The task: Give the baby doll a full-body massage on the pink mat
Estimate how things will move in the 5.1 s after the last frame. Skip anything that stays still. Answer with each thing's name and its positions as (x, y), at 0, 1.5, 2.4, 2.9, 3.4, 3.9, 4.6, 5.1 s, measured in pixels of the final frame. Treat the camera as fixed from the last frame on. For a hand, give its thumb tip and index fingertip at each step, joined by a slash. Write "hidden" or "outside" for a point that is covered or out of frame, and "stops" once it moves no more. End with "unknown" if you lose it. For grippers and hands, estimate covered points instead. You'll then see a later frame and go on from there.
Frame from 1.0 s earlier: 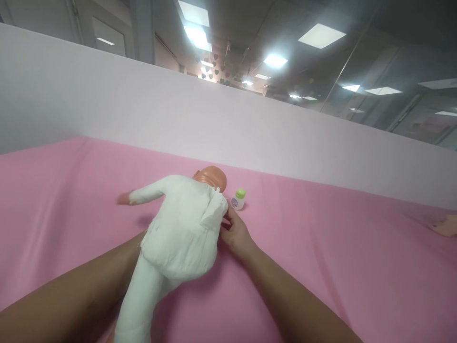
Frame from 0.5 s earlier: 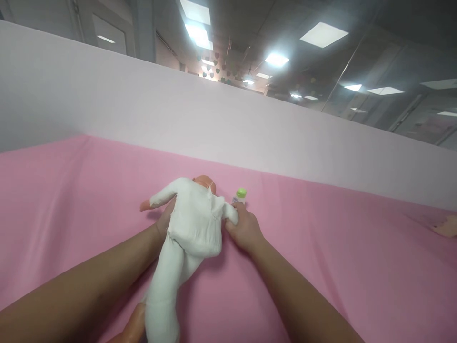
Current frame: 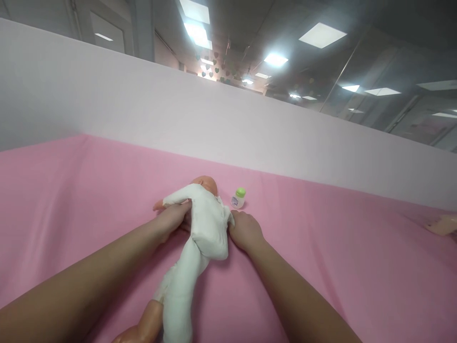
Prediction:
baby doll in white outfit: (207, 223) (207, 213) (207, 213) (206, 220) (206, 219) (207, 222) (207, 225) (206, 230)
left hand: (195, 201)/(191, 219) (193, 247)/(198, 202) (205, 236)/(203, 234) (203, 224)/(201, 229) (202, 224)/(202, 228) (205, 233)/(210, 226) (204, 227)/(210, 223) (207, 224)/(213, 216)
right hand: (231, 223)/(232, 224) (214, 251)/(216, 208) (212, 236)/(215, 238) (214, 232)/(211, 229) (215, 231)/(210, 228) (217, 235)/(208, 224) (214, 235)/(208, 220) (214, 227)/(211, 214)

